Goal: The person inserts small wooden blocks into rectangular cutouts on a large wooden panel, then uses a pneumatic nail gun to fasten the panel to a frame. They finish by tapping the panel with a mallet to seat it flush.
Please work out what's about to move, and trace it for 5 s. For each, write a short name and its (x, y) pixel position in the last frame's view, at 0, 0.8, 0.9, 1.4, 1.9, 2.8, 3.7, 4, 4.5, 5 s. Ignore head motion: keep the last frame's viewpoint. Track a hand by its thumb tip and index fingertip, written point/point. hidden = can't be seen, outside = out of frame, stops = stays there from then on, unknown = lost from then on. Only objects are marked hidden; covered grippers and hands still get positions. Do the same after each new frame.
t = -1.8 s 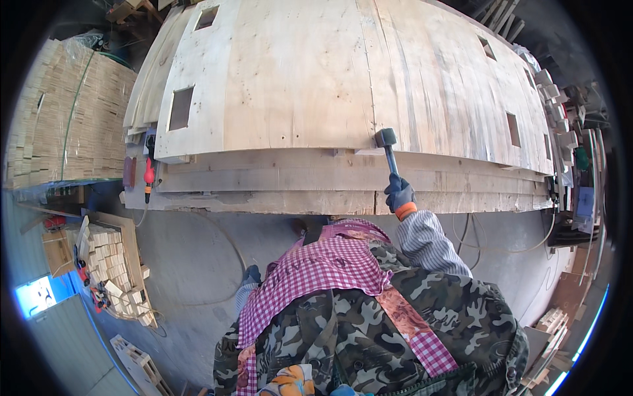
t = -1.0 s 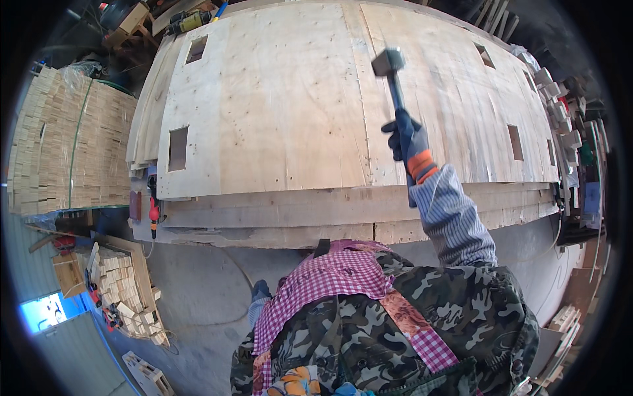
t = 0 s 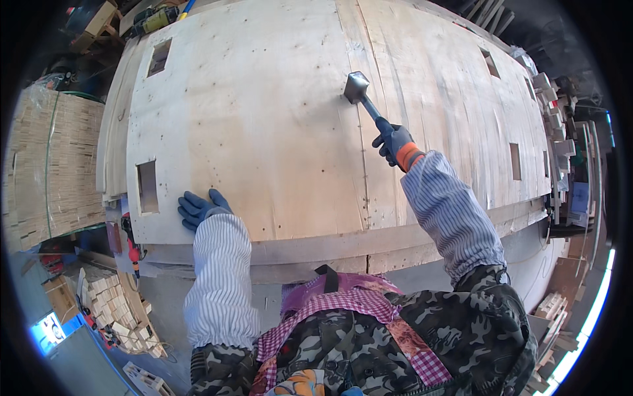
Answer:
metal mallet with long handle: (368, 103) (404, 52) (414, 45) (393, 35) (370, 99) (357, 181) (371, 52) (387, 118) (382, 206) (198, 227)
right hand: (377, 116)/(377, 141) (415, 77)/(400, 102) (412, 77)/(396, 98) (407, 63)/(392, 90) (380, 112)/(374, 138) (362, 219)/(352, 228) (379, 74)/(373, 100) (396, 147)/(389, 173) (387, 239)/(374, 248) (220, 263)/(229, 273)

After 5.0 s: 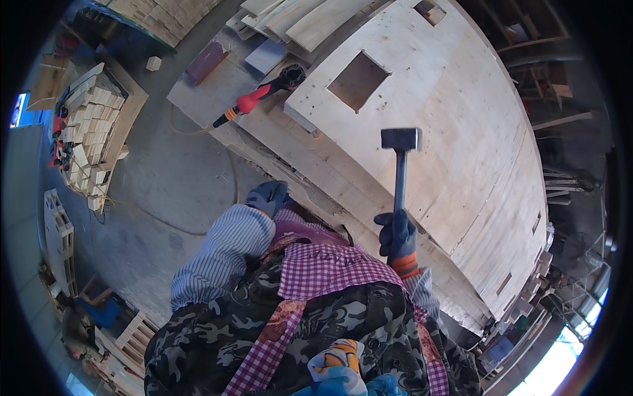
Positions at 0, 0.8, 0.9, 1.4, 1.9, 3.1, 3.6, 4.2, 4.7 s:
metal mallet with long handle: (401, 166) (383, 47) (405, 53) (346, 143) (344, 139) (337, 126) (360, 92) (372, 98) (322, 134)
red pneumatic nail gun: (262, 93) (262, 93) (262, 93) (269, 81) (246, 80) (237, 81) stops
left hand: (283, 187)/(280, 183) (238, 184)/(230, 174) (242, 160)/(229, 144) (256, 104)/(243, 89) (242, 105)/(223, 87) (241, 220)/(228, 216) (243, 211)/(232, 206) (241, 211)/(230, 206) (237, 169)/(226, 158)
right hand: (405, 211)/(383, 219) (384, 121)/(364, 133) (380, 122)/(360, 129) (348, 179)/(346, 186) (356, 174)/(345, 188) (352, 155)/(343, 173) (354, 134)/(334, 146) (361, 142)/(343, 153) (332, 174)/(328, 182)

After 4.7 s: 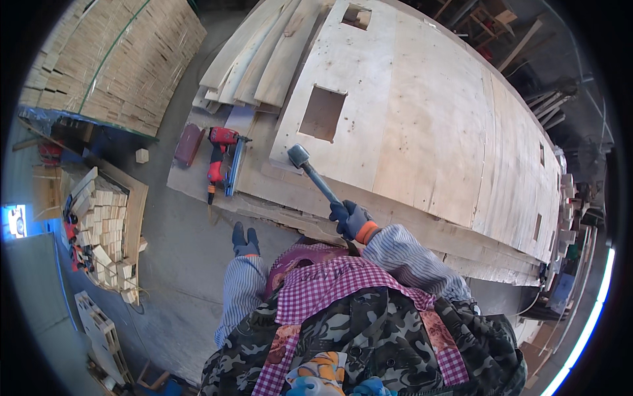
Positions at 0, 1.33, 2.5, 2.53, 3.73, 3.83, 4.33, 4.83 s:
metal mallet with long handle: (311, 172) (342, 49) (395, 138) (397, 143) (455, 181) (434, 184) stops
left hand: (251, 229)/(239, 223) (293, 124)/(283, 130) (284, 117)/(275, 128) (284, 117)/(274, 127) (298, 191)/(287, 153) (302, 188)/(288, 151) (301, 186)/(287, 150) unknown
right hand: (332, 203)/(333, 212) (358, 70)/(359, 93) (386, 182)/(371, 196) (387, 192)/(374, 204) (420, 216)/(414, 222) (407, 219)/(401, 226) (399, 222)/(396, 227) (406, 220)/(403, 225)

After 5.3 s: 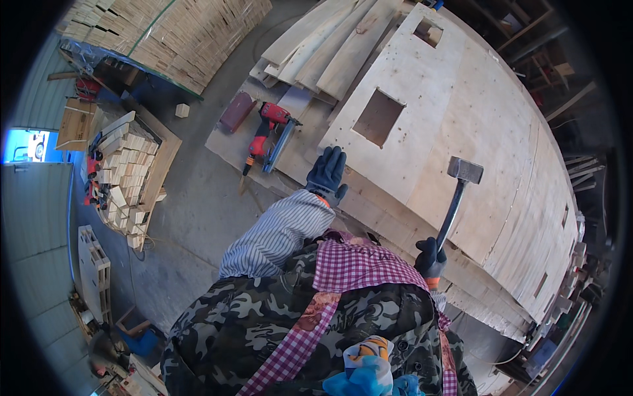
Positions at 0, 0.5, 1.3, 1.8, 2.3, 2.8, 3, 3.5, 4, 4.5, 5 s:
metal mallet with long handle: (457, 195) (411, 200) stops
left hand: (343, 186)/(342, 154) (342, 181)/(343, 151) (341, 177)/(334, 148) (444, 288)/(445, 298) (472, 299)/(470, 308) (497, 326)/(487, 332) (494, 349)/(484, 357) (501, 260)/(493, 260) (501, 245)/(495, 240) stops
right hand: (430, 239)/(424, 242) (402, 249)/(401, 255) (445, 257)/(451, 253) (453, 317)/(453, 301) (475, 340)/(482, 329) (470, 341)/(467, 336) (464, 343)/(462, 341) (469, 355)/(466, 348) (479, 343)/(474, 335) unknown

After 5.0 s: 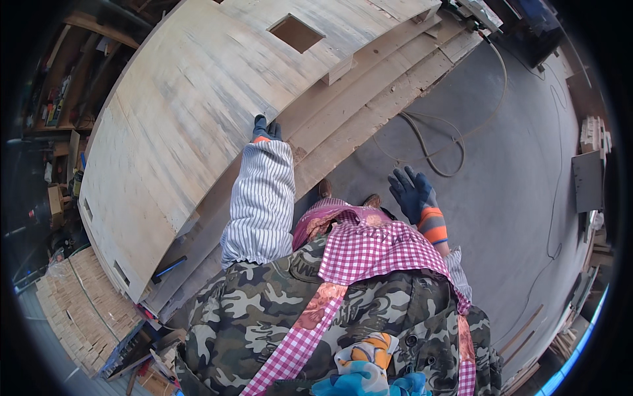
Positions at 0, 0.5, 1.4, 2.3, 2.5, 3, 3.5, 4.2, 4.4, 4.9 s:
left hand: (259, 115)/(258, 117) (256, 120)/(254, 119) (414, 168)/(432, 181) (480, 124)/(477, 119) (490, 121)/(489, 116) (467, 66)/(465, 62) (500, 94)/(496, 88) (543, 81)/(543, 69) (524, 58)/(524, 41) (520, 78)/(513, 73)
right hand: (419, 172)/(405, 167) (418, 171)/(402, 165) (417, 154)/(402, 142) (519, 205)/(522, 193) (521, 185)/(512, 178) (548, 189)/(540, 185) (557, 171)/(551, 168) unknown

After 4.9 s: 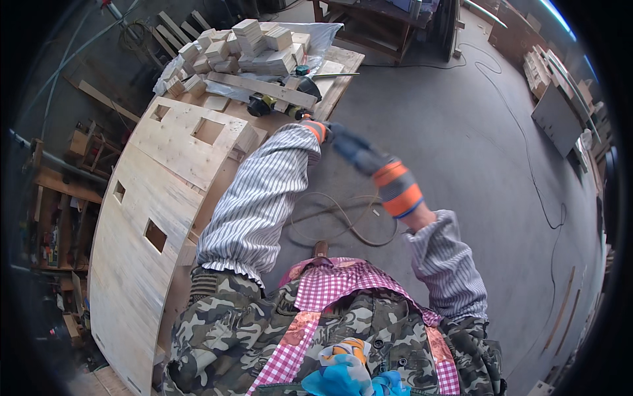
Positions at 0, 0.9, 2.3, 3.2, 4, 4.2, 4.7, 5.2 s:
blue work glove with orange cuff: hidden hidden (254, 189) (179, 169) (179, 169) (179, 169) hidden hidden
blue work glove with orange cuff: hidden hidden (284, 197) (178, 193) (178, 193) (178, 193) hidden hidden
left hand: (344, 136)/(342, 129) (377, 211)/(376, 199) (274, 182)/(293, 188) (353, 213)/(372, 175) (586, 244)/(576, 251) (582, 195)/(575, 203) (549, 72)/(548, 75) (507, 31)/(500, 21)

